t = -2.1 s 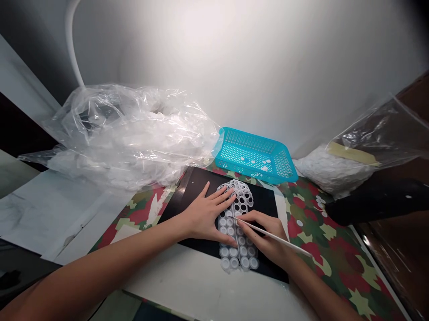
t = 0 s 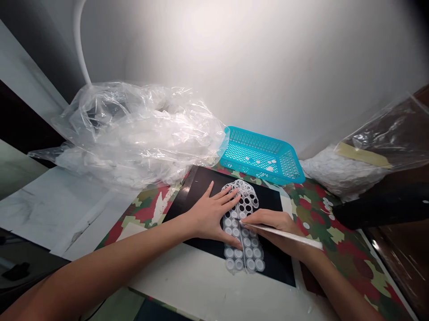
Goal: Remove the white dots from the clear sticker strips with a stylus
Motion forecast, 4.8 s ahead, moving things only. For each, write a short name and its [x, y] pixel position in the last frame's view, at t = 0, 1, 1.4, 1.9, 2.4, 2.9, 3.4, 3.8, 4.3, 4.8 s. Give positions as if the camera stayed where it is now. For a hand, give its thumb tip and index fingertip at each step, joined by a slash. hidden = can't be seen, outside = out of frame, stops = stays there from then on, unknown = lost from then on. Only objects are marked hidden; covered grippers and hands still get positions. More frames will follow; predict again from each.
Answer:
white stylus tool: [282, 234] [291, 257] [290, 256] [286, 257] [277, 245] [304, 238] [271, 259] [266, 268] [266, 267] [283, 234]
left hand: [241, 244]/[244, 197] [252, 227]/[250, 200] [250, 235]/[249, 198] [250, 234]/[249, 199] unknown
right hand: [250, 227]/[242, 225] [263, 237]/[253, 231] [264, 237]/[252, 230] [262, 236]/[249, 227] [258, 224]/[247, 216] [267, 221]/[264, 222] [247, 241]/[232, 231] [241, 242]/[228, 231] [249, 238]/[236, 223] [250, 217]/[243, 214]

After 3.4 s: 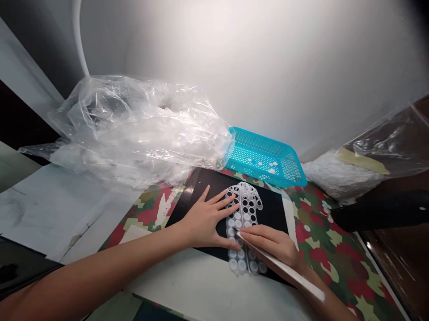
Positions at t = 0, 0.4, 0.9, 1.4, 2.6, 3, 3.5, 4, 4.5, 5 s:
white stylus tool: [280, 264] [274, 272] [274, 272] [290, 238] [280, 258] [305, 241] [298, 247] [294, 250] [300, 246] [286, 245]
right hand: [254, 245]/[239, 235] [247, 245]/[235, 235] [254, 241]/[242, 226] [255, 220]/[249, 217] [258, 234]/[245, 223] [265, 227]/[260, 223] [265, 237]/[258, 233] [266, 231]/[255, 226] [266, 232]/[260, 229] [253, 236]/[249, 234]

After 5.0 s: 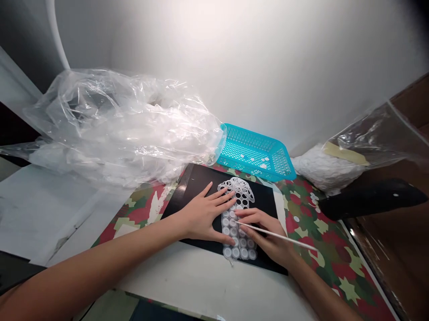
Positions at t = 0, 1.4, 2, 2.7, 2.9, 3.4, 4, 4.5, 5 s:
white stylus tool: [276, 235] [267, 245] [278, 232] [277, 240] [271, 244] [292, 229] [289, 233] [284, 245] [297, 228]
left hand: [235, 244]/[241, 200] [234, 235]/[238, 193] [234, 236]/[236, 192] [236, 238]/[239, 195] [237, 239]/[238, 194] [237, 239]/[240, 193] [237, 262]/[250, 225] stops
right hand: [245, 229]/[241, 227] [240, 230]/[230, 223] [244, 221]/[239, 219] [245, 229]/[237, 226] [245, 224]/[235, 221] [257, 217]/[253, 215] [257, 226]/[252, 224] [257, 229]/[246, 222] [261, 219]/[258, 218]

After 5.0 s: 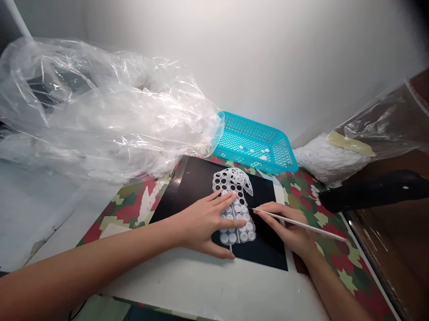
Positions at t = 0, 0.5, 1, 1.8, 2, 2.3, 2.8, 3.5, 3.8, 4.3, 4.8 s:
white stylus tool: [299, 224] [296, 229] [294, 230] [273, 256] [273, 256] [271, 260] [323, 257] [289, 221] [272, 240] [267, 250] [268, 246]
left hand: [233, 260]/[247, 223] [242, 260]/[252, 220] [239, 264]/[252, 221] [239, 264]/[253, 221] [240, 264]/[253, 221] [241, 226]/[244, 215] [228, 234]/[233, 197] [225, 241]/[230, 204] [233, 247]/[233, 199] [233, 248]/[229, 193] [232, 242]/[229, 193]
right hand: [261, 214]/[257, 213] [261, 220]/[256, 219] [261, 221]/[255, 220] [261, 211]/[259, 210] [263, 217]/[256, 216] [285, 235]/[270, 238] [275, 229]/[273, 237] [250, 215]/[247, 211] [239, 234]/[233, 229] [242, 237]/[230, 232] [238, 233]/[229, 230]

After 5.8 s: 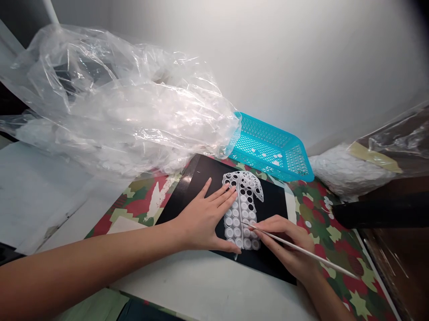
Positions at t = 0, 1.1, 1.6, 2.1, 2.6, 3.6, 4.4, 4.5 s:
white stylus tool: [302, 251] [287, 263] [306, 250] [301, 249] [305, 246] [315, 256] [305, 263] [300, 262]
left hand: [242, 251]/[243, 195] [248, 250]/[244, 195] [260, 243]/[256, 202] [260, 247]/[255, 198] [259, 247]/[253, 195] unknown
right hand: [258, 234]/[254, 231] [256, 230]/[248, 225] [266, 238]/[263, 236] [264, 235]/[259, 232] [264, 228]/[261, 224] [270, 234]/[273, 237] [272, 236]/[264, 229] [270, 233]/[263, 226]

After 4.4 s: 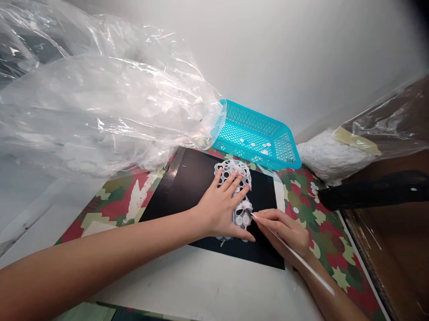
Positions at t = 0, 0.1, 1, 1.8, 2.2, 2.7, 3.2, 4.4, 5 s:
white stylus tool: [292, 251] [287, 251] [312, 237] [278, 252] [273, 264] [263, 264] [296, 256] [286, 253] [280, 268]
left hand: [258, 242]/[250, 187] [258, 243]/[250, 187] [256, 245]/[253, 190] [196, 279]/[226, 238] [198, 272]/[224, 238] [198, 270]/[225, 240] [199, 270]/[225, 240] [207, 295]/[236, 237] [209, 292]/[237, 237]
right hand: [260, 227]/[253, 221] [259, 224]/[251, 218] [271, 219]/[275, 220] [234, 239]/[231, 238] [233, 237]/[226, 241] [234, 231]/[222, 227] [247, 234]/[242, 235] [242, 238]/[237, 239] [239, 235]/[233, 241]

